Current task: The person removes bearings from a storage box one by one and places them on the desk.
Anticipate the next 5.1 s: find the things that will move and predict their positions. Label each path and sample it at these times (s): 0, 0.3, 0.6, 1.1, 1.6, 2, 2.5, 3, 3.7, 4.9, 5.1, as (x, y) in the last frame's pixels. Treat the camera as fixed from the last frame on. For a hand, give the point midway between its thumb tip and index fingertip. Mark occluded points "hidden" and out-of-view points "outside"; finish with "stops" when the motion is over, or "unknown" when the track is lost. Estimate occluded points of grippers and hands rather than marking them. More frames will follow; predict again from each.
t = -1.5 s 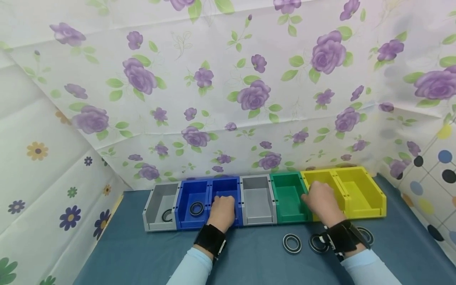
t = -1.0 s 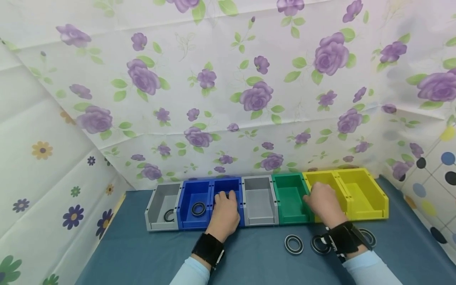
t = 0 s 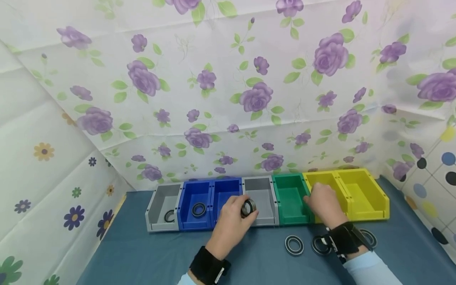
black and silver ball bearing: (247, 208) (257, 222) (264, 234) (267, 244) (268, 246) (268, 247) stops
left hand: (252, 203) (261, 218) (267, 231) (267, 243) (268, 246) (268, 246) (268, 247) (267, 225) (216, 188) (202, 206) (202, 207)

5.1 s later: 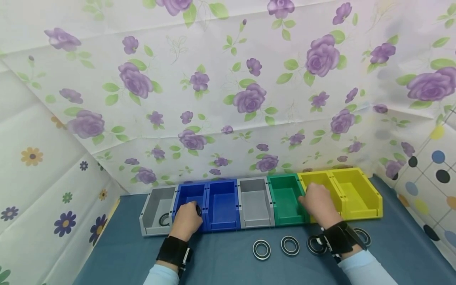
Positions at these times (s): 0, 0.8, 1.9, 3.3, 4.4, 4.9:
black and silver ball bearing: (197, 209) (194, 198) (222, 217) (233, 248) stops
left hand: (197, 210) (195, 193) (227, 211) (236, 247) (223, 222) (180, 199)

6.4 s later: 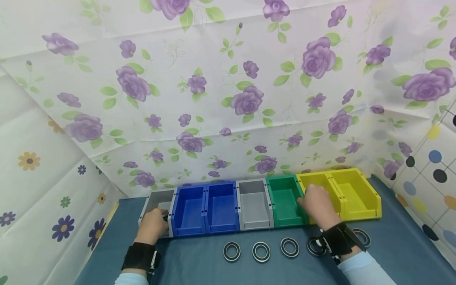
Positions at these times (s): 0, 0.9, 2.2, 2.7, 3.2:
black and silver ball bearing: (165, 216) (161, 206) (199, 231) (204, 245) (205, 251)
left hand: (164, 215) (163, 198) (205, 225) (210, 240) (210, 248)

